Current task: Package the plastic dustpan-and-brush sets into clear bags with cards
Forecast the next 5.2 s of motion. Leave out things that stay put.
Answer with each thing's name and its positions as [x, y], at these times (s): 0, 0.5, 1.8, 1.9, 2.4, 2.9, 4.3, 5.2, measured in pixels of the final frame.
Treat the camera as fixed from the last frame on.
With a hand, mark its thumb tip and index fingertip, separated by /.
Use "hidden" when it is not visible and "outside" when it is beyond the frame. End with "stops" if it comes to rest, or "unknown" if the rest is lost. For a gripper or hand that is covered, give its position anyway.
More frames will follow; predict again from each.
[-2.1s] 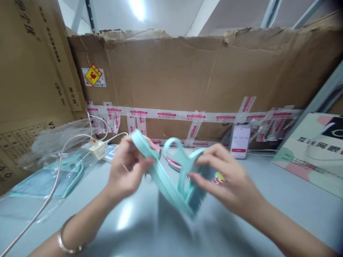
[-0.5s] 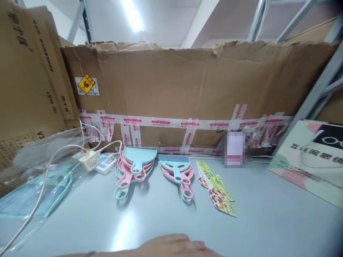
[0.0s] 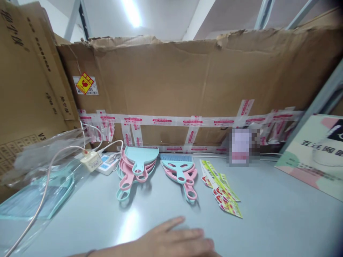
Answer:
teal plastic dustpan: [141, 158] [141, 158] [162, 184] [161, 190] [152, 182] [155, 181] [161, 192] [163, 194]
teal hand brush: [177, 165] [177, 165] [177, 165] [177, 165] [177, 165] [178, 161] [159, 192] [161, 193]
left hand: outside/[211, 253] [136, 173]/[133, 175] [150, 175]/[153, 165] [149, 179]/[150, 171] [141, 170]/[145, 163] [140, 167]/[145, 162] [155, 184]/[155, 175] [156, 180]/[156, 177]

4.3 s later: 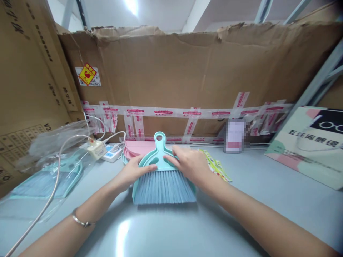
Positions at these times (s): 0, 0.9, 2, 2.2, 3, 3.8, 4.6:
teal plastic dustpan: [162, 176] [164, 178] [160, 170] [162, 170] [156, 162] [157, 159] [161, 161]
teal hand brush: [162, 172] [165, 175] [165, 165] [164, 166] [155, 157] stops
green printed label card: [212, 163] [212, 163] [212, 163] [213, 163] [163, 175] [162, 161] [166, 164]
left hand: [159, 165]/[157, 159] [159, 162]/[159, 161] [153, 158]/[152, 156] [154, 159]/[154, 156] [151, 154]/[149, 151] [158, 161]/[152, 151] [161, 162]/[153, 153]
right hand: [165, 156]/[173, 157] [163, 156]/[162, 161] [204, 153]/[209, 152] [205, 159]/[211, 158] [173, 162]/[177, 164] [186, 154]/[196, 154] [171, 163]/[172, 158]

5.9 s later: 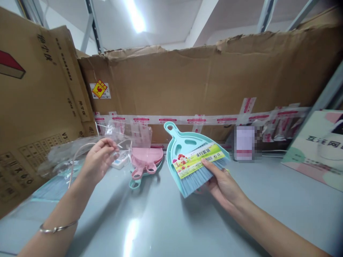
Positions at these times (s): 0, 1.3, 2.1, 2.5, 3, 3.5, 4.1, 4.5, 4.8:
teal plastic dustpan: [193, 158] [202, 164] [186, 186] [186, 181] [188, 175] [191, 169] [185, 174] [172, 170] [176, 175]
teal hand brush: [193, 158] [202, 164] [187, 186] [187, 181] [188, 175] [192, 169] [185, 174] [172, 169] [177, 175]
green printed label card: [198, 159] [209, 164] [191, 182] [191, 180] [193, 175] [196, 169] [189, 175] [176, 169] [180, 177]
clear plastic bag: [122, 139] [148, 169] [162, 154] [174, 161] [179, 160] [183, 156] [181, 158] [169, 154] [175, 158]
left hand: [117, 149]/[113, 145] [144, 172]/[146, 167] [152, 170]/[159, 169] [171, 175]/[177, 171] [178, 185]/[183, 178] [169, 177]/[173, 184] [175, 180]/[172, 172] [166, 174]/[163, 167] [169, 179]/[167, 172]
right hand: [200, 161]/[200, 158] [211, 164]/[211, 157] [195, 178]/[193, 173] [194, 178]/[192, 172] [194, 176]/[195, 168] [199, 171]/[202, 164] [194, 175]/[195, 168] [201, 170]/[206, 186] [196, 170]/[192, 167]

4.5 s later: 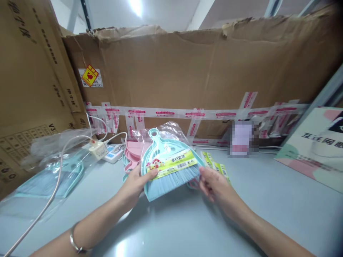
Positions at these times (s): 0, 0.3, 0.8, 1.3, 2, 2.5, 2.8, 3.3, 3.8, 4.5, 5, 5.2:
teal plastic dustpan: [167, 165] [172, 170] [168, 168] [164, 163] [165, 169] [171, 169] [169, 168] [159, 192] [162, 187] [174, 162] [173, 158] [175, 154]
teal hand brush: [168, 164] [172, 170] [169, 168] [164, 161] [166, 168] [171, 169] [170, 167] [161, 191] [163, 185] [174, 160] [173, 156] [175, 153]
green printed label card: [171, 164] [175, 172] [171, 167] [166, 159] [170, 168] [177, 169] [176, 169] [167, 186] [168, 183] [178, 161] [175, 157] [178, 154]
clear plastic bag: [165, 148] [170, 153] [168, 156] [165, 154] [166, 161] [171, 162] [170, 160] [158, 183] [161, 182] [174, 163] [173, 161] [175, 159]
left hand: [160, 169]/[158, 162] [164, 174]/[162, 167] [161, 169]/[160, 164] [156, 163]/[156, 161] [158, 167]/[159, 163] [152, 160]/[157, 165] [149, 157]/[148, 169] [144, 151]/[145, 154] [144, 154]/[142, 145] [162, 171]/[161, 168] [164, 178]/[153, 154] [162, 184]/[161, 152]
right hand: [197, 165]/[202, 182] [192, 166]/[189, 162] [187, 160]/[183, 161] [186, 176]/[184, 173] [184, 183]/[180, 169] [185, 176]/[186, 166] [185, 176]/[186, 167] [180, 186]/[176, 179] [180, 183]/[177, 181] [190, 170]/[188, 168] [189, 169]/[193, 175] [192, 168]/[195, 174]

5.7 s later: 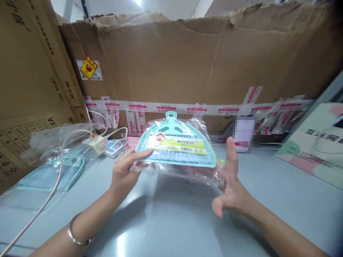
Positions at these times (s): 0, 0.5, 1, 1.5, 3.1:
teal plastic dustpan: [174, 144] [177, 146] [176, 148] [172, 149] [291, 182]
teal hand brush: [174, 141] [178, 144] [176, 146] [172, 148] [291, 180]
green printed label card: [176, 144] [179, 151] [177, 155] [175, 159] [304, 189]
clear plastic bag: [175, 151] [178, 149] [176, 152] [173, 153] [296, 186]
left hand: [147, 160]/[152, 152] [152, 158]/[158, 153] [154, 159]/[149, 159] [159, 164]/[160, 154] [154, 155]/[156, 154]
right hand: [206, 205]/[209, 144] [196, 173]/[201, 167] [196, 164]/[201, 165] [191, 164]/[192, 149] [322, 190]/[332, 188]

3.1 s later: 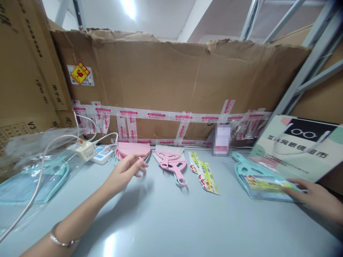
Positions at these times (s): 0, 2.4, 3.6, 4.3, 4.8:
pink plastic dustpan: [133, 150] [143, 148] [155, 160] [160, 163] [159, 163]
pink brush with white bristles: [169, 156] [174, 155] [160, 158] stops
left hand: [145, 159]/[146, 159] [133, 148]/[131, 146] [148, 157]/[148, 153] [150, 159]/[151, 156] [150, 155]/[151, 150]
right hand: [281, 185]/[288, 182] [180, 160]/[174, 160] [167, 146]/[170, 150] [157, 141]/[160, 142] [157, 141]/[158, 140]

